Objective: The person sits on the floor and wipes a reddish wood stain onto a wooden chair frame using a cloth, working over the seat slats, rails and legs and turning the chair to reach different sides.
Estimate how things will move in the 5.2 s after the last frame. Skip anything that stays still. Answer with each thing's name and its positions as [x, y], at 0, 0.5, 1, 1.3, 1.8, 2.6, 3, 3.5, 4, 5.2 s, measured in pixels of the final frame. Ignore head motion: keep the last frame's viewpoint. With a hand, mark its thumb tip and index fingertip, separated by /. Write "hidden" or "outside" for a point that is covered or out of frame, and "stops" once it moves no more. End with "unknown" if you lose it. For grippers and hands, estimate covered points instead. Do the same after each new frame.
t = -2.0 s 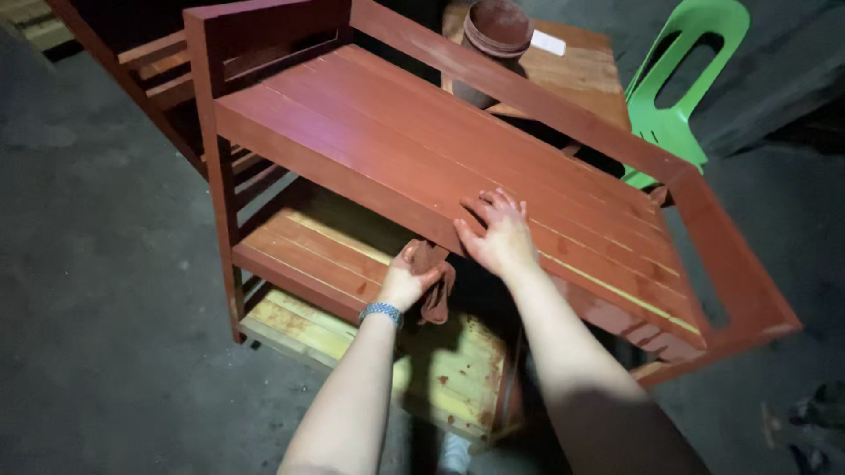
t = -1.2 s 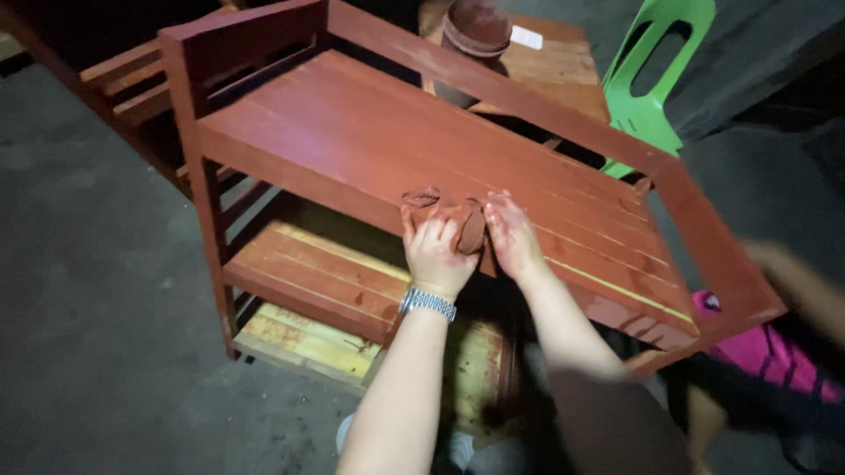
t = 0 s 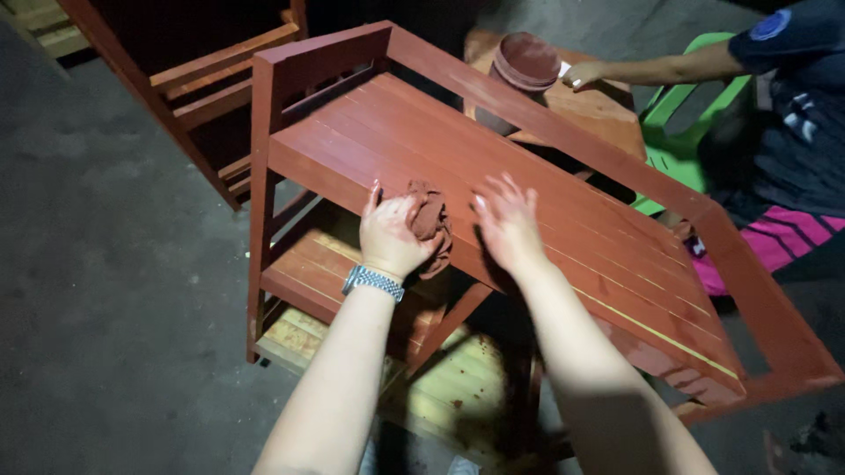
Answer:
reddish-brown stained cloth: [428, 227] [404, 216] [329, 175] [358, 179] [375, 190] [410, 218] [411, 202] [411, 216] [435, 214] [484, 330]
left hand: [442, 233]/[425, 202] [419, 229]/[403, 196] [345, 177]/[303, 150] [381, 195]/[359, 174] [396, 209]/[379, 184] [414, 227]/[406, 205] [407, 197]/[397, 177] [349, 243]/[349, 222] [461, 361]/[439, 303] [448, 321]/[451, 297]
right hand: [481, 207]/[477, 193] [443, 202]/[449, 182] [438, 203]/[447, 183] [440, 201]/[450, 181] [442, 202]/[452, 180] [440, 204]/[444, 178] [406, 249]/[428, 167] [419, 238]/[443, 178] [442, 232]/[456, 175] [469, 332]/[494, 309]

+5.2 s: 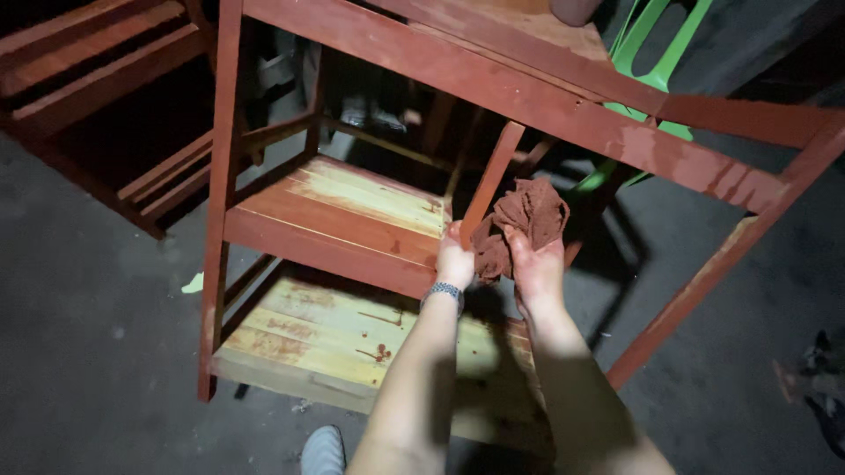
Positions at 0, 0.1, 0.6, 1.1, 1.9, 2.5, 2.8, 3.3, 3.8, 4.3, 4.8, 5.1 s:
reddish-brown stained cloth: [523, 224] [525, 228] [515, 253] [406, 225] [335, 231] [324, 223] [346, 229] [427, 245] [329, 220] [440, 261] [386, 249] [322, 227]
left hand: [473, 237]/[472, 209] [478, 239]/[470, 209] [470, 261]/[465, 226] [321, 288]/[313, 264] [273, 240]/[214, 212] [278, 248]/[216, 216] [278, 254]/[220, 224] [280, 255]/[221, 227] [281, 260]/[222, 231] [278, 274]/[265, 236] [297, 246]/[289, 237] [285, 252]/[276, 231]
right hand: [508, 229]/[528, 201] [511, 232]/[528, 205] [510, 260]/[545, 229] [403, 230]/[428, 195] [336, 245]/[333, 233] [273, 214]/[274, 204] [324, 229]/[325, 222] [392, 244]/[400, 232] [289, 220]/[293, 211] [416, 268]/[420, 260] [351, 247]/[348, 237] [300, 238]/[284, 226]

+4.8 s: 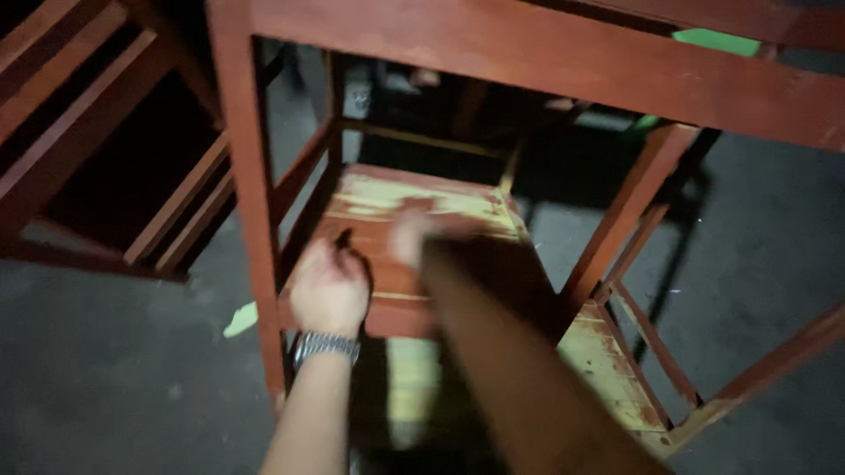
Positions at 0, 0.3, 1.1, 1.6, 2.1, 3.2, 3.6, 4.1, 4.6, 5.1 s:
reddish-brown stained cloth: [436, 224] [359, 214] [414, 225] [509, 227] [534, 265] [440, 218] [470, 220] [357, 197] [473, 210] [462, 200]
left hand: [342, 249]/[330, 240] [331, 260]/[314, 237] [345, 266]/[328, 247] [353, 264]/[337, 242] [361, 264]/[345, 245] [351, 266]/[321, 243] [368, 258]/[344, 230] [358, 259]/[333, 221] [377, 263]/[347, 237] [376, 262]/[343, 227]
right hand: [395, 229]/[388, 217] [338, 232]/[316, 220] [389, 239]/[382, 221] [502, 239]/[505, 226] [514, 272]/[526, 254] [431, 228]/[428, 219] [453, 222]/[457, 218] [317, 218]/[323, 213] [465, 217]/[470, 212] [435, 207]/[437, 202]

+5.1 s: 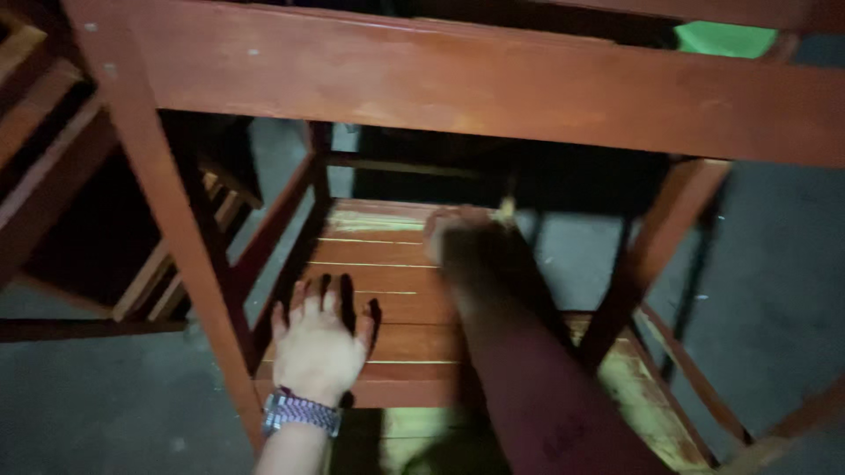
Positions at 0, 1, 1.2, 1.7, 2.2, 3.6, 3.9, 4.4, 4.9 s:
reddish-brown stained cloth: [461, 222] [487, 210] [486, 208] [509, 234] [547, 332] [668, 453] outside [760, 432] [696, 374]
left hand: [367, 310]/[328, 271] [335, 313]/[316, 277] [342, 312]/[320, 277] [351, 304]/[332, 272] [411, 355]/[409, 329] [558, 264]/[532, 243] [563, 259]/[533, 239] [543, 243]/[512, 227] [554, 294]/[517, 263]
right hand: [432, 232]/[435, 225] [470, 222]/[469, 216] [476, 219]/[474, 214] [494, 243]/[491, 240] [543, 329]/[542, 310] [732, 436]/[691, 426] [712, 460]/[679, 466] [779, 397]/[734, 401] [744, 373]/[713, 334]

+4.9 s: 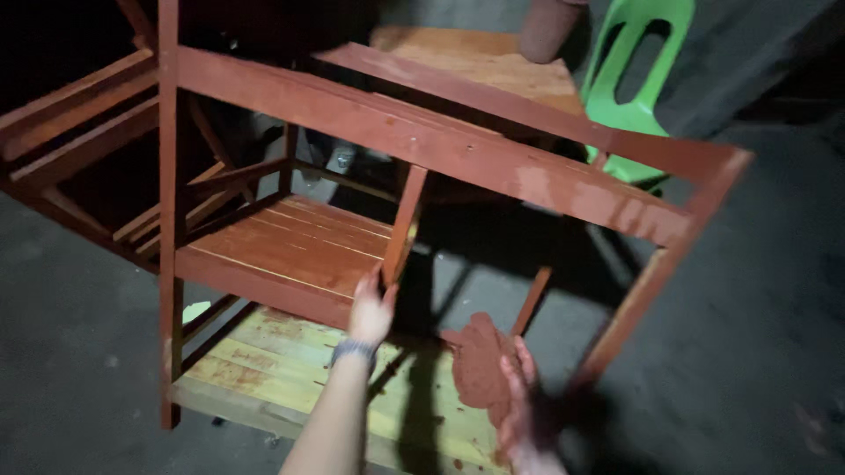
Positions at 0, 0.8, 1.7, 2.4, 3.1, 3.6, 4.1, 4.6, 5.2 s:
reddish-brown stained cloth: [483, 365] [400, 440] [514, 432] [558, 377] [706, 299] [670, 169] [616, 258] [649, 217] [557, 204]
left hand: [395, 281]/[379, 256] [363, 404]/[392, 393] [466, 382]/[475, 357] [537, 345]/[552, 336] [693, 271]/[695, 260] [561, 311]/[566, 303] [551, 332]/[560, 326] [554, 319]/[556, 313] [521, 308]/[530, 304]
right hand: [506, 364]/[509, 344] [463, 446]/[431, 407] [647, 464]/[639, 437] [624, 384]/[618, 367] [694, 299]/[705, 272] [643, 221]/[663, 181] [608, 312]/[614, 269] [646, 265]/[652, 210] [563, 236]/[532, 197]

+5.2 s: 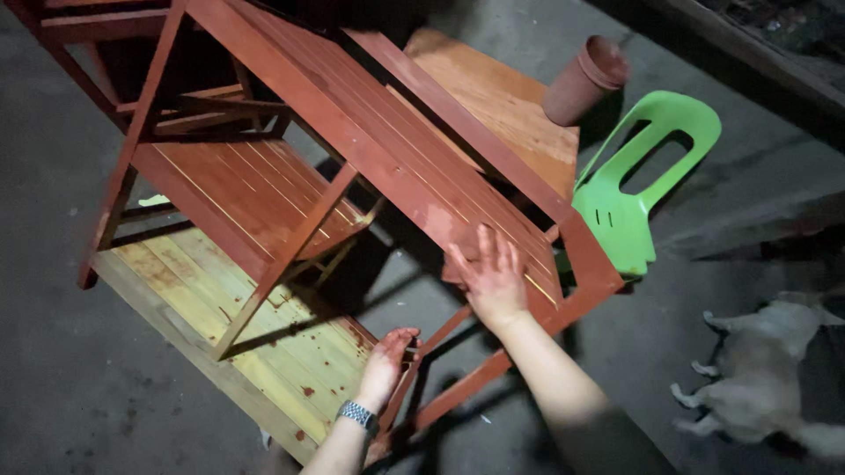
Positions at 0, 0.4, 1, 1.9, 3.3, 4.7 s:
reddish-brown stained cloth: [473, 261] [396, 183] [343, 150] [504, 294] [504, 362] [467, 392]
left hand: [408, 333]/[420, 333] [332, 251]/[349, 252] [303, 241]/[322, 240] [387, 309]/[400, 308] [523, 349]/[527, 316] [483, 394]/[466, 355]
right hand: [469, 290]/[451, 246] [388, 212]/[373, 159] [334, 161]/[322, 121] [481, 320]/[493, 281] [530, 377]/[532, 369] [483, 398]/[485, 382]

